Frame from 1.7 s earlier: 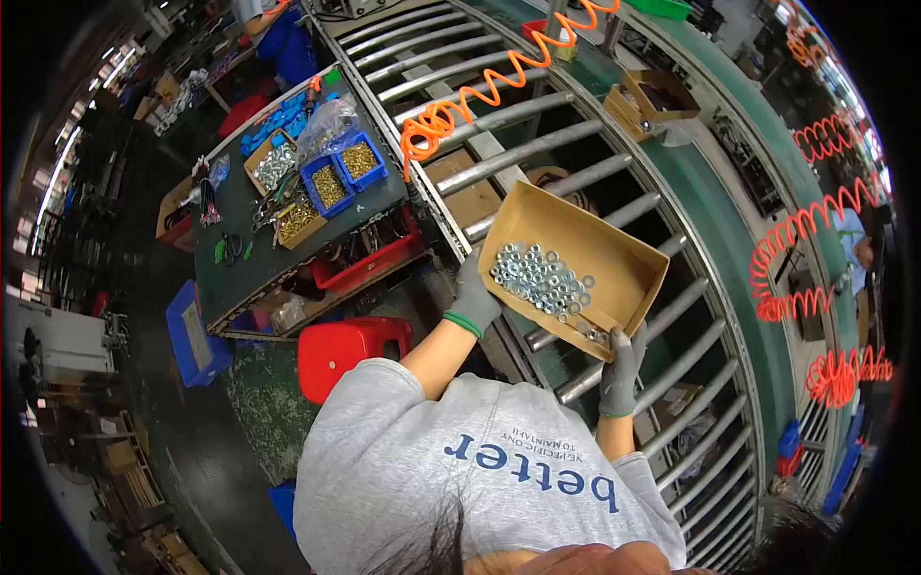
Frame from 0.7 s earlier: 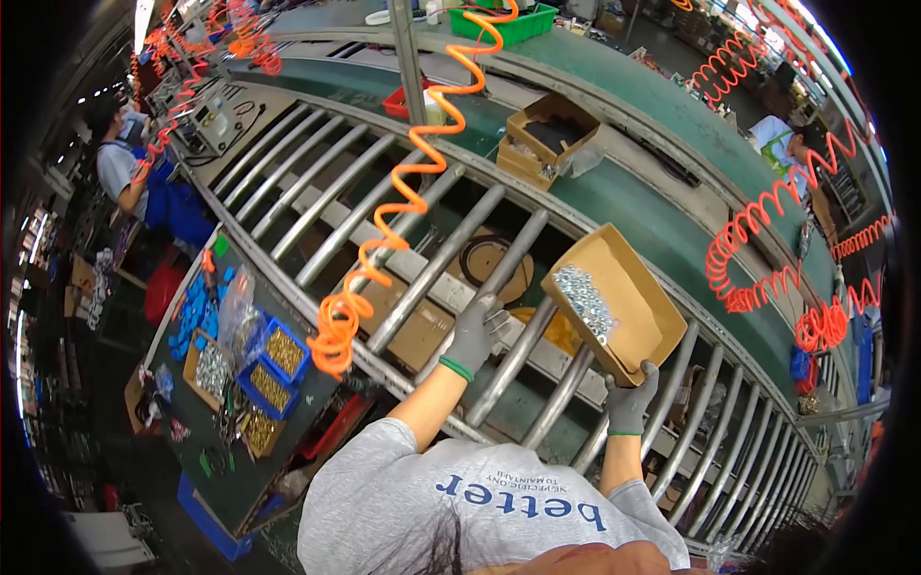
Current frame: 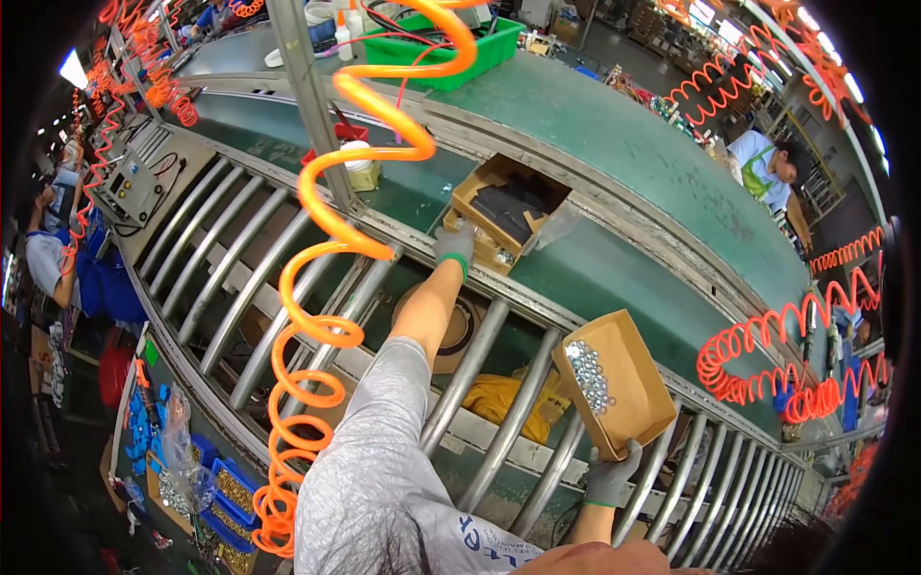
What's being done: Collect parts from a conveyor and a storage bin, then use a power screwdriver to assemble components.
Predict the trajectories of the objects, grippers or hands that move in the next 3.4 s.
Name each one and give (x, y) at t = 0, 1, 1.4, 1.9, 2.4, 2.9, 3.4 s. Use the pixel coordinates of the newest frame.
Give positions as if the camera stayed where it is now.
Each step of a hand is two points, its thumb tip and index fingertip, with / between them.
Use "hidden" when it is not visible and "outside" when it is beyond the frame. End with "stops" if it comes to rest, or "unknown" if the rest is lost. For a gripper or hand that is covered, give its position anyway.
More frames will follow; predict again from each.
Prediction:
shallow cardboard tray: (614, 382) (610, 384) (614, 340) (585, 240) (568, 218) stops
cardboard box of black pads: (509, 201) (442, 162) (417, 166) stops
small cardboard box of small parts: (459, 223) (426, 200) (406, 208) (410, 217) (402, 213) stops
left hand: (473, 224)/(448, 229) (414, 191)/(415, 191) (393, 201)/(389, 201) (395, 210)/(391, 211) (503, 252)/(480, 206) stops
right hand: (634, 440)/(627, 429) (632, 442)/(624, 431) (632, 403)/(625, 393) (604, 280)/(610, 276) (581, 251)/(603, 246) (584, 260)/(601, 254) (586, 266)/(608, 259)

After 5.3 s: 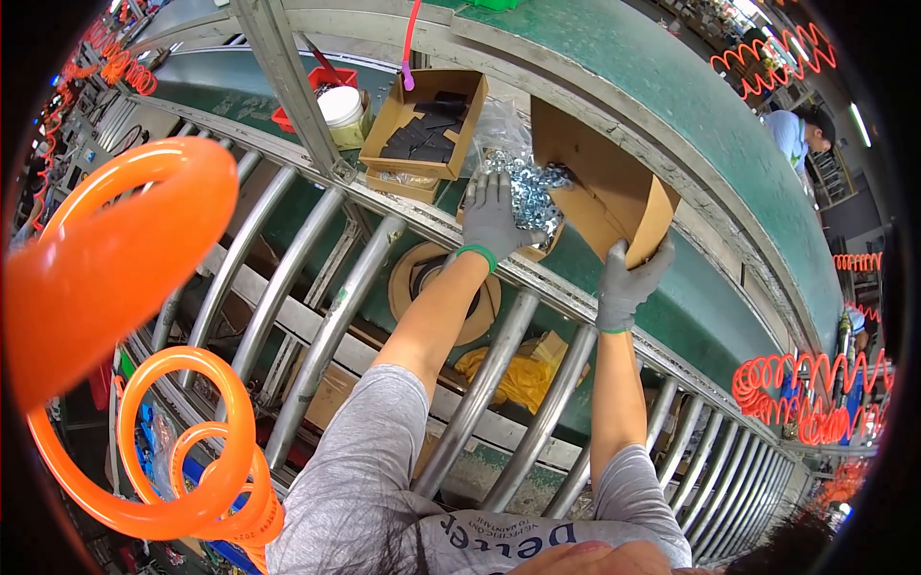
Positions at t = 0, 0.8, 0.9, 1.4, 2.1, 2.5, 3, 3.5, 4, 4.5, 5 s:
shallow cardboard tray: (602, 184) (603, 186) (612, 188) (615, 198) (644, 302) (638, 318) (648, 356) (649, 359) (648, 367) (648, 370) (644, 362)
cardboard box of black pads: (424, 125) (424, 125) (424, 125) (424, 125) (424, 125) (424, 125) (425, 117) (517, 161) (540, 185) (533, 190) (533, 190)
small cardboard box of small parts: (403, 183) (403, 183) (403, 183) (403, 183) (403, 183) (403, 183) (403, 183) (403, 183) (403, 183) (403, 168) (417, 135)
left hand: (540, 233)/(502, 169) (539, 235)/(501, 170) (540, 234)/(503, 169) (539, 233)/(511, 169) (505, 236)/(464, 194) (423, 183)/(405, 178) (429, 144)/(430, 160) (529, 201)/(500, 200) (509, 219)/(481, 218) (422, 182)/(380, 185) (465, 188)/(427, 180)
right hand: (625, 241)/(663, 225) (626, 247)/(666, 233) (630, 248)/(669, 236) (640, 263)/(666, 253) (635, 349)/(630, 341) (631, 372)/(620, 362) (636, 407)/(625, 398) (636, 413)/(625, 402) (637, 421)/(625, 411) (635, 421)/(624, 411) (633, 417)/(622, 404)

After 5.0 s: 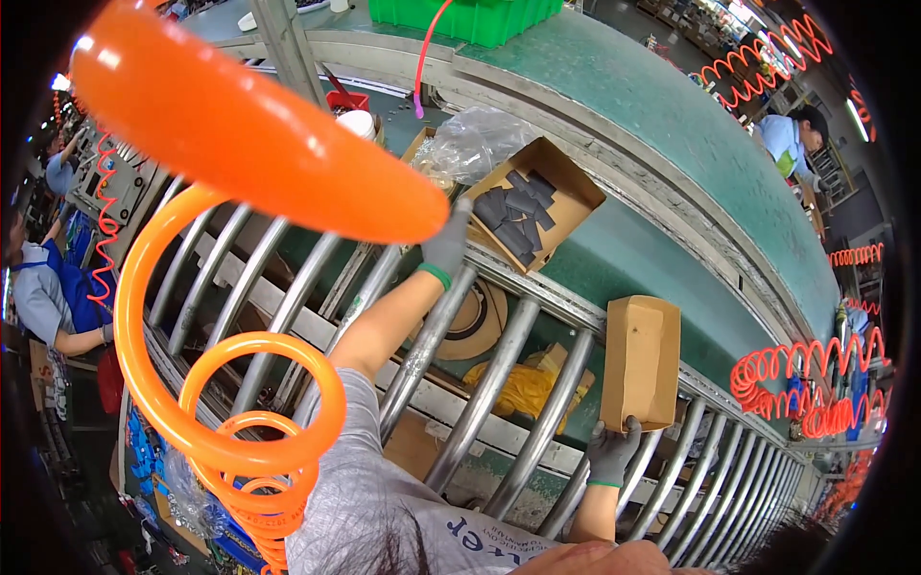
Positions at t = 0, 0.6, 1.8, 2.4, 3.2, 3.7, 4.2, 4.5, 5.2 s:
cardboard box of black pads: (532, 204) (532, 204) (532, 204) (532, 204) (532, 204) (532, 204) (532, 204) (532, 206) (477, 146)
small cardboard box of small parts: (426, 155) (428, 188) stops
clear plastic bag: (476, 144) (483, 142) (492, 139) (432, 141) (460, 149) (462, 153) (460, 149) (412, 188) (412, 188)
left hand: (469, 203)/(434, 197) (451, 187)/(445, 150) (473, 159)/(468, 137) (423, 137)/(407, 125) (436, 165)/(432, 149) (453, 174)/(449, 138) (470, 184)/(465, 152) (484, 199)/(435, 173) (464, 163)/(439, 161)
right hand: (633, 416)/(622, 405) (636, 428)/(628, 417) (638, 425)/(633, 411) (636, 421)/(631, 409) (632, 420)/(629, 409) (633, 420)/(629, 408) (632, 424)/(628, 411) (645, 433)/(639, 416) (637, 439)/(630, 422)

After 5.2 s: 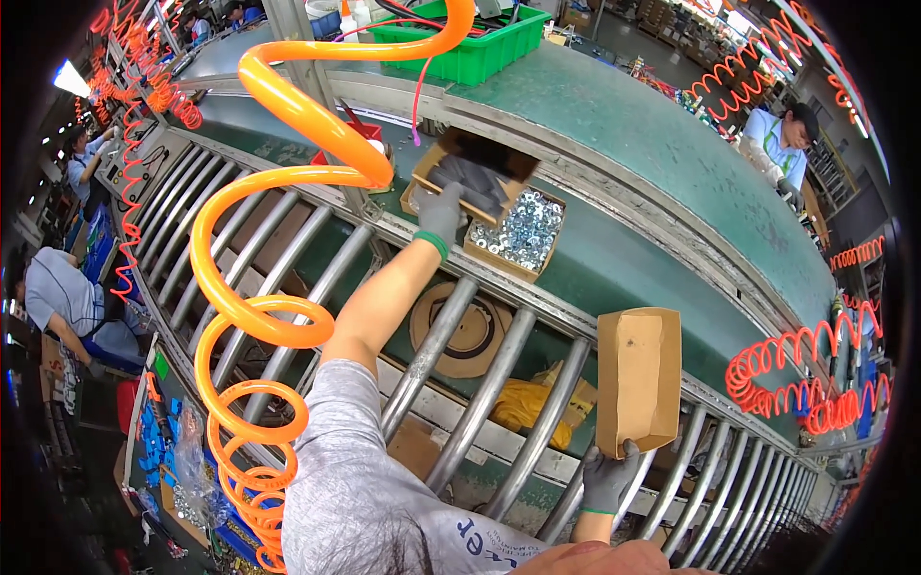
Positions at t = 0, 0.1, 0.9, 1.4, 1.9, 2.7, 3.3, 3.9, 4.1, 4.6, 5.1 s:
shallow cardboard tray: (639, 381) (631, 377) (601, 307) (572, 266) (605, 274) (612, 293) (609, 301) (597, 267) (569, 236) (522, 213) (525, 209)
cardboard box of black pads: (473, 171) (459, 167) (446, 172) stops
left hand: (462, 186)/(442, 185) (448, 176)/(418, 183) (436, 205)/(421, 222) (537, 306)/(518, 263) (489, 244)/(479, 209) (545, 233)/(533, 203) (543, 227)/(534, 202) (541, 218)/(532, 193) (496, 181)/(493, 168) (474, 207)/(468, 193) (471, 345)/(459, 328)
right hand: (631, 440)/(624, 425) (626, 436)/(619, 422) (612, 370)/(599, 358) (583, 346)/(577, 337) (628, 339)/(620, 336) (630, 363)/(620, 357) (626, 372)/(618, 364) (622, 333)/(614, 327) (598, 288)/(594, 282) (550, 248)/(548, 248) (567, 458)/(557, 447)

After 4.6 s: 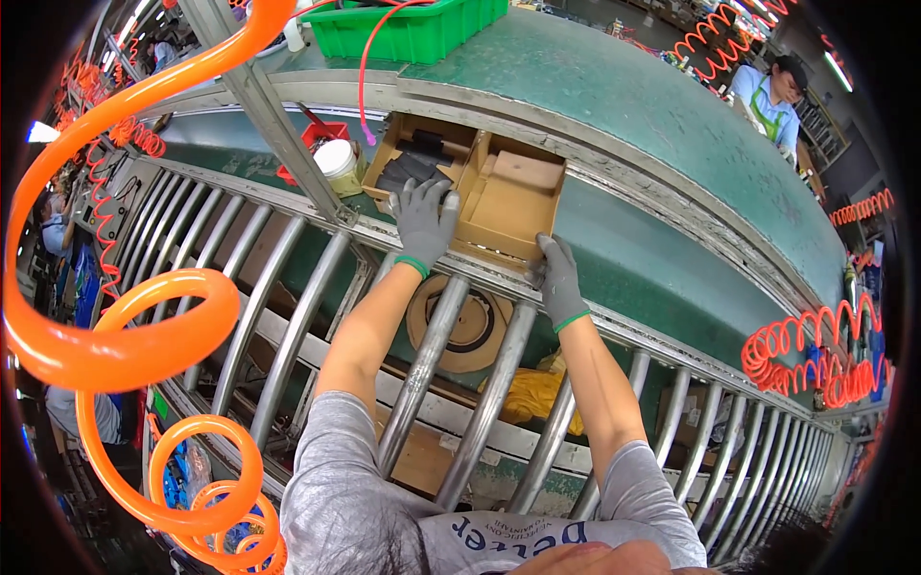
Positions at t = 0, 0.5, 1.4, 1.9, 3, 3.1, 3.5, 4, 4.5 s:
left hand: (456, 200)/(447, 184) (469, 354)/(454, 335) outside outside outside outside outside outside outside
right hand: (545, 236)/(542, 234) (584, 457)/(572, 444) outside outside outside outside outside outside outside

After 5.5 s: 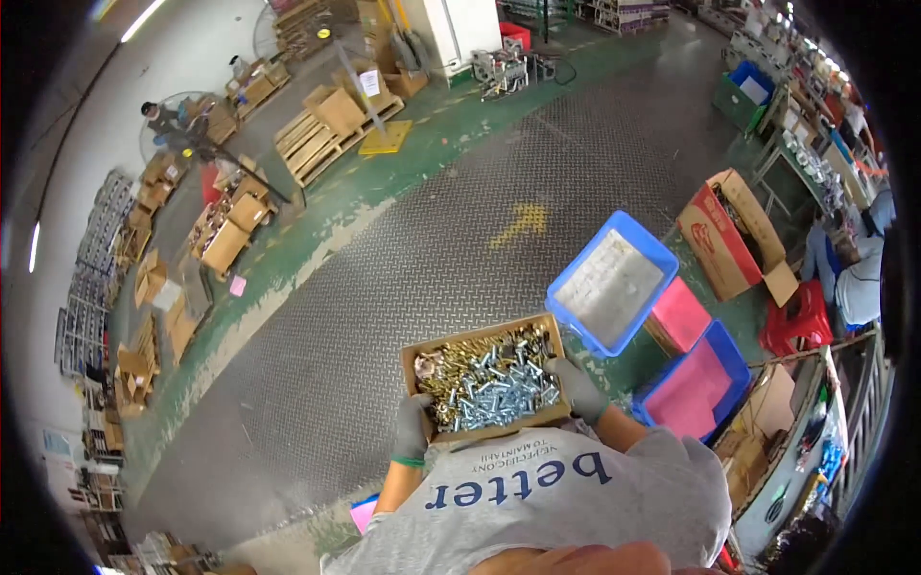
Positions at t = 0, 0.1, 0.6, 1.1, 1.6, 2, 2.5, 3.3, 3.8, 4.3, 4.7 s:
cardboard box of bolts: (486, 378) (479, 319) (495, 134) (554, 63) (594, 32) (592, 20) outside (529, 8) (520, 15) (518, 30) (516, 24)
left hand: (435, 407)/(440, 387) (416, 338)/(426, 321) (453, 134)/(461, 136) (518, 62)/(522, 66) (572, 25)/(575, 30) (572, 11)/(574, 15) outside/(535, 2) (514, 9)/(513, 12) (503, 15)/(505, 17) (523, 49)/(521, 53) (525, 41)/(526, 44)
right hand: (555, 376)/(546, 362) (541, 312)/(535, 297) (541, 146)/(536, 146) (584, 75)/(581, 75) (627, 49)/(621, 50) (620, 36)/(614, 39) outside/(560, 6) (545, 10)/(543, 14) (537, 19)/(534, 24) (514, 31)/(518, 35) (512, 25)/(521, 29)

